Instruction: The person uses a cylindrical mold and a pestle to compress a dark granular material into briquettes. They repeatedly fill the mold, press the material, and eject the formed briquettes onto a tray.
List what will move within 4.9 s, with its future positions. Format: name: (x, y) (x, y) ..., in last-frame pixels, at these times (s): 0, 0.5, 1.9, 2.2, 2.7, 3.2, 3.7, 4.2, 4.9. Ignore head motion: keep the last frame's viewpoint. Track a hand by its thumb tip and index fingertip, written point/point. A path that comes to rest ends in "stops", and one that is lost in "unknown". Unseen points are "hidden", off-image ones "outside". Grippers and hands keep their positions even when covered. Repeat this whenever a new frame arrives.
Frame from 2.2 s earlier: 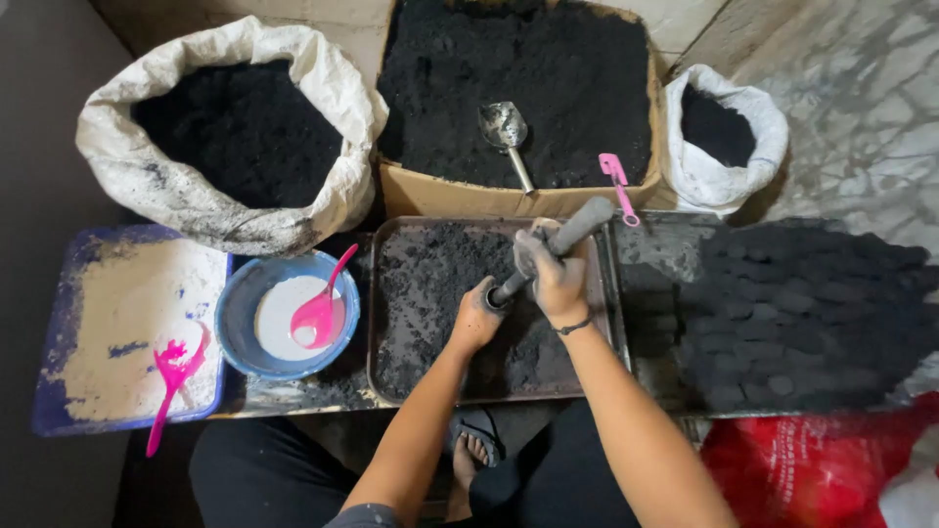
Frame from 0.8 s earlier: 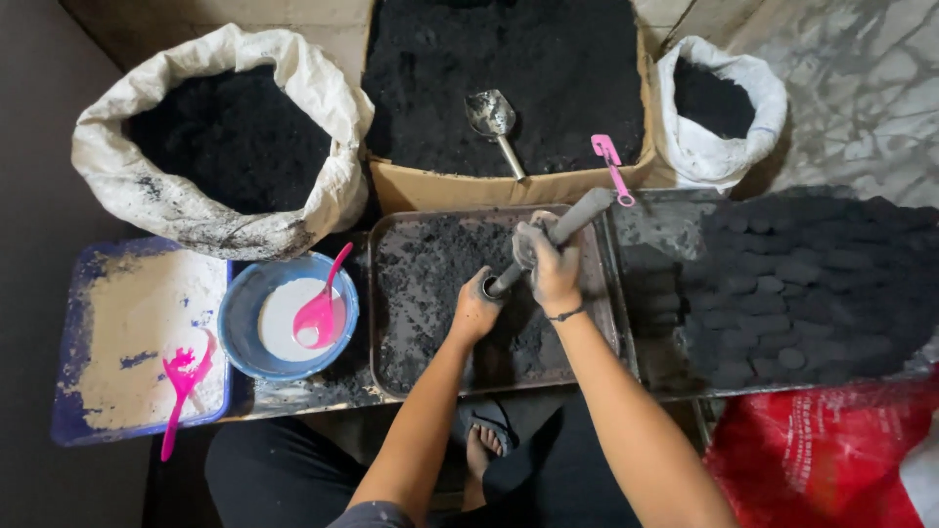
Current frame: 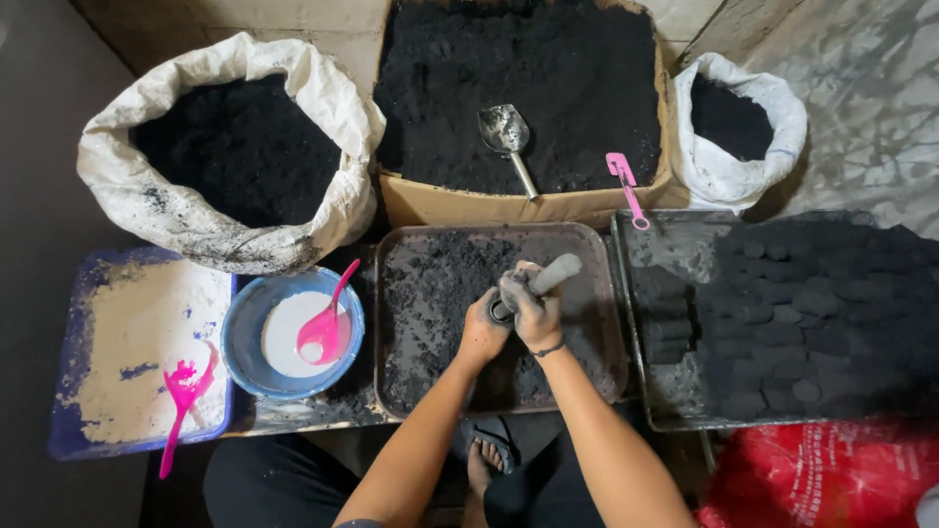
long gray pestle rod: (537, 286) (555, 280) (528, 301) (552, 303) (528, 305) (520, 307) (545, 350) (519, 304) (528, 284)
left hand: (514, 313)/(507, 308) (513, 315)/(508, 310) (513, 305)/(515, 303) (511, 315)/(506, 303) (511, 310)/(507, 315) (500, 300)/(504, 313) (507, 312)/(499, 296) (512, 315)/(510, 314) (516, 314)/(514, 310)
right hand: (505, 274)/(520, 298) (527, 257)/(540, 283) (496, 286)/(506, 314) (525, 280)/(530, 302) (494, 295)/(508, 326) (486, 285)/(500, 309) (499, 329)/(516, 353) (487, 294)/(513, 323) (499, 273)/(516, 299)

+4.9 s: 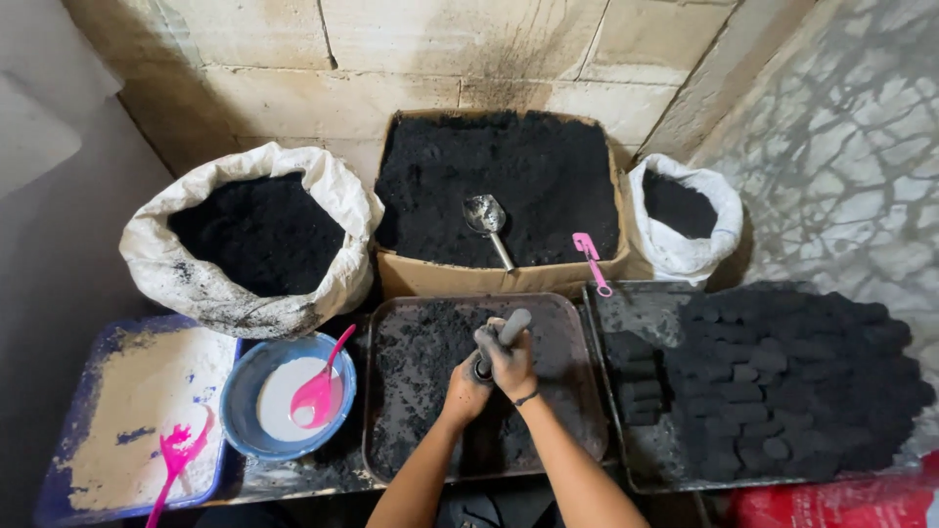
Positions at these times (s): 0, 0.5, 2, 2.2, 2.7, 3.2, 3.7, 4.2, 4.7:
long gray pestle rod: (503, 339) (500, 326) (532, 336) (527, 345) (525, 342) (525, 344) (545, 359) (512, 343) (514, 344)
right hand: (478, 329)/(494, 352) (473, 313)/(484, 333) (514, 303)/(523, 311) (508, 316)/(513, 333) (505, 330)/(519, 342) (506, 329)/(521, 347) (547, 319)/(555, 324) (494, 320)/(510, 350) (485, 331)/(492, 351)

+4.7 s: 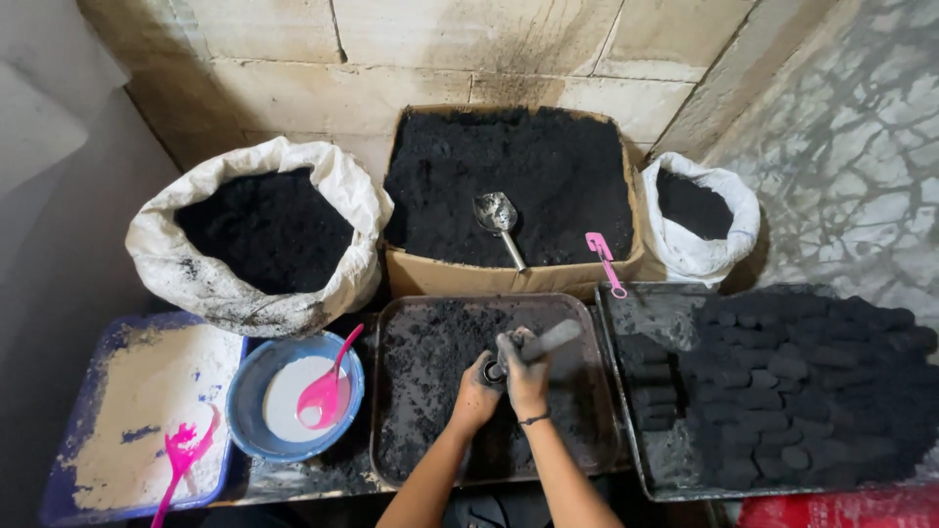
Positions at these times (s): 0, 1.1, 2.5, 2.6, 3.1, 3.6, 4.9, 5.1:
long gray pestle rod: (533, 349) (542, 354) (553, 407) (552, 410) (552, 410) (552, 410) (556, 458) (534, 475)
cylindrical metal mold: (491, 374) (494, 374) (494, 378) (493, 380) (493, 363) (482, 343) (464, 346) (468, 344)
left hand: (504, 377)/(499, 374) (499, 378)/(494, 379) (507, 386)/(498, 376) (500, 391)/(493, 368) (493, 393)/(476, 363) (495, 348)/(489, 354) (460, 324)/(472, 355) (464, 327)/(482, 347)
right hand: (500, 334)/(507, 355) (511, 344)/(521, 366) (568, 430)/(539, 410) (559, 427)/(537, 401) (485, 368)/(501, 351) (509, 339)/(509, 334) (539, 415)/(541, 423) (523, 449)/(526, 459)

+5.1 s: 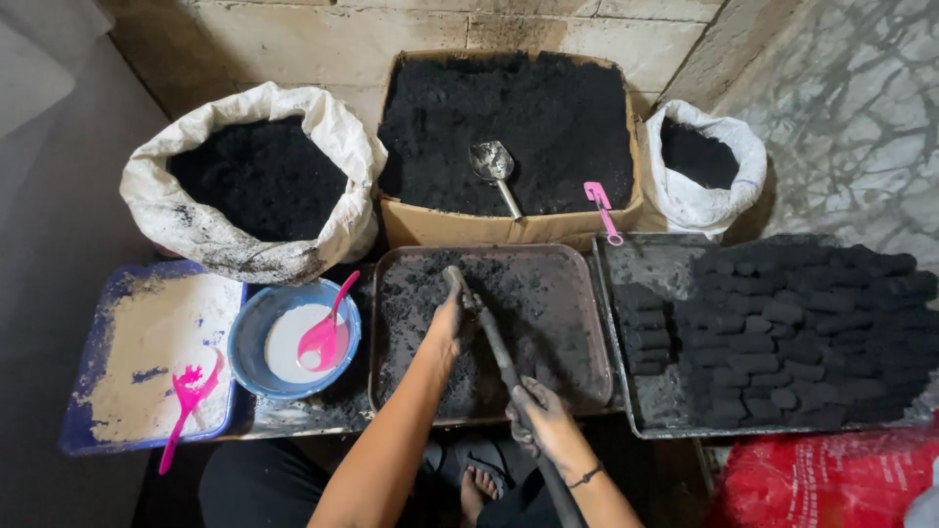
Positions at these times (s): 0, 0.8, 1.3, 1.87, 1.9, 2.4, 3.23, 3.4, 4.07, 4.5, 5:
long gray pestle rod: (524, 411) (512, 425) (520, 437) (519, 432) (519, 432) (527, 440) (545, 338) stops
cylindrical metal mold: (459, 290) (465, 297) (487, 319) (475, 326) (475, 326) (478, 334) (408, 322) stops
black cylindrical briquette: hidden hidden hidden hidden hidden (468, 302) (421, 285) (421, 285) (449, 287) (506, 310) (513, 320)
left hand: (456, 273)/(474, 294) (466, 289)/(484, 306) (491, 317)/(509, 338) (482, 326)/(496, 340) (482, 325)/(497, 337) (489, 334)/(492, 344) (421, 353)/(388, 323) (432, 315)/(406, 292) (474, 288)/(466, 283) (495, 308)/(502, 304) (516, 314)/(515, 314)
right hand: (513, 387)/(516, 396) (501, 391)/(495, 399) (500, 371)/(504, 386) (488, 389)/(499, 393) (487, 389)/(499, 391) (495, 393)/(499, 403) (535, 328)/(553, 309) (532, 327)/(548, 306) (500, 316)/(516, 292) (495, 323)/(506, 289) (502, 336)/(514, 303)

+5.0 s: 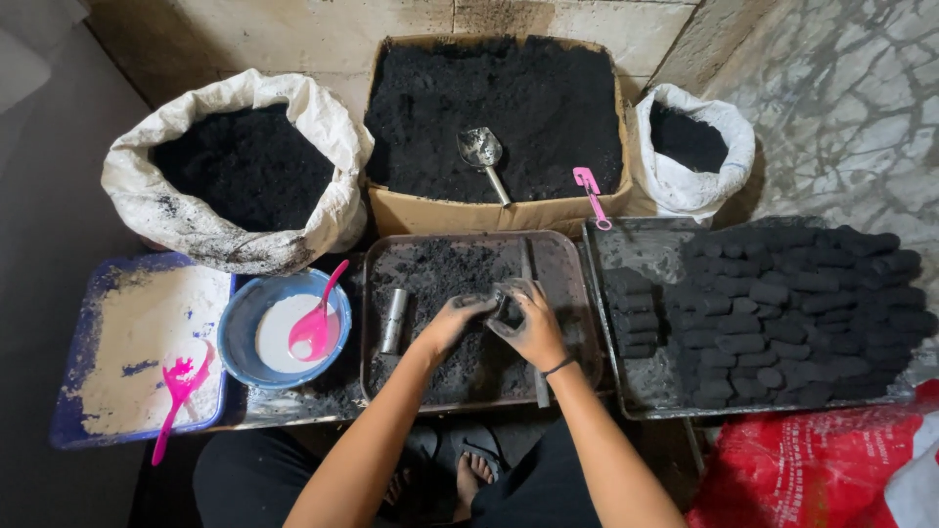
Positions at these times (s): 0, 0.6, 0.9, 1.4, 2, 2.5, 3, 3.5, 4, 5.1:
cylindrical metal mold: (393, 321) (393, 321) (393, 321) (399, 309) (412, 301) (499, 293) (476, 308) stops
black cylindrical briquette: (500, 305) (515, 313) (567, 322) (649, 291) (635, 289) stops
left hand: (502, 299)/(502, 299) (520, 294)/(510, 305) (515, 307)/(502, 314) (410, 310)/(396, 302) (422, 309)/(401, 302) (486, 310)/(481, 283) (446, 368)/(419, 309) (445, 377)/(420, 303) (446, 353)/(434, 287) (452, 348)/(436, 313)
right hand: (489, 321)/(501, 288) (501, 334)/(518, 294) (546, 317)/(572, 307) (630, 290)/(657, 291) (619, 295)/(662, 298) (482, 300)/(493, 279) (471, 318)/(476, 296) (458, 377)/(504, 319) (467, 359)/(497, 296) (481, 354)/(490, 325)

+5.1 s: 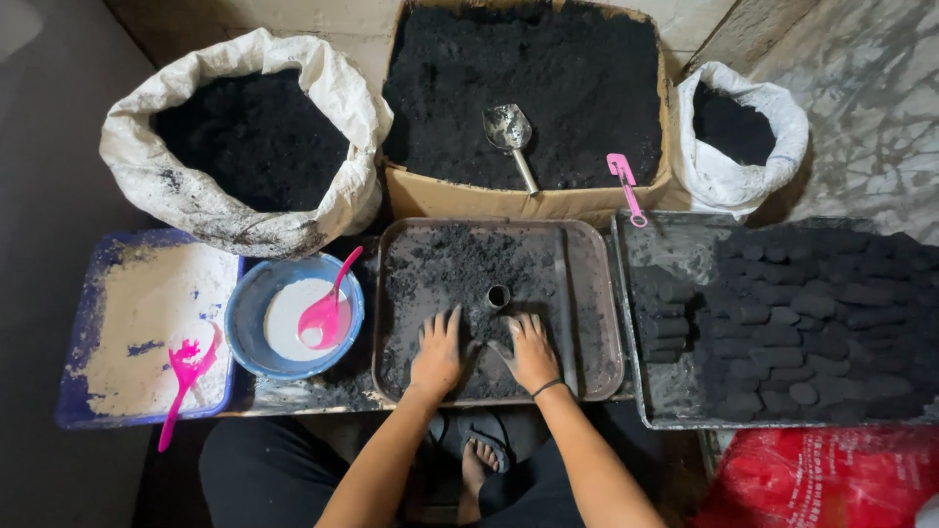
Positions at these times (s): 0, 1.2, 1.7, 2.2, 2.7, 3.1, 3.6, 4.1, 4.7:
left hand: (472, 346)/(457, 308) (479, 289)/(498, 265) (505, 315)/(489, 273) (503, 313)/(494, 277) (499, 311)/(490, 282) (503, 308)/(497, 278) (480, 338)/(453, 283) (461, 374)/(446, 315) (477, 349)/(457, 319)
right hand: (500, 350)/(512, 320) (537, 272)/(542, 266) (520, 286)/(528, 276) (494, 302)/(507, 281) (496, 307)/(506, 278) (500, 299)/(507, 275) (497, 351)/(528, 309) (509, 364)/(530, 324) (506, 348)/(505, 340)

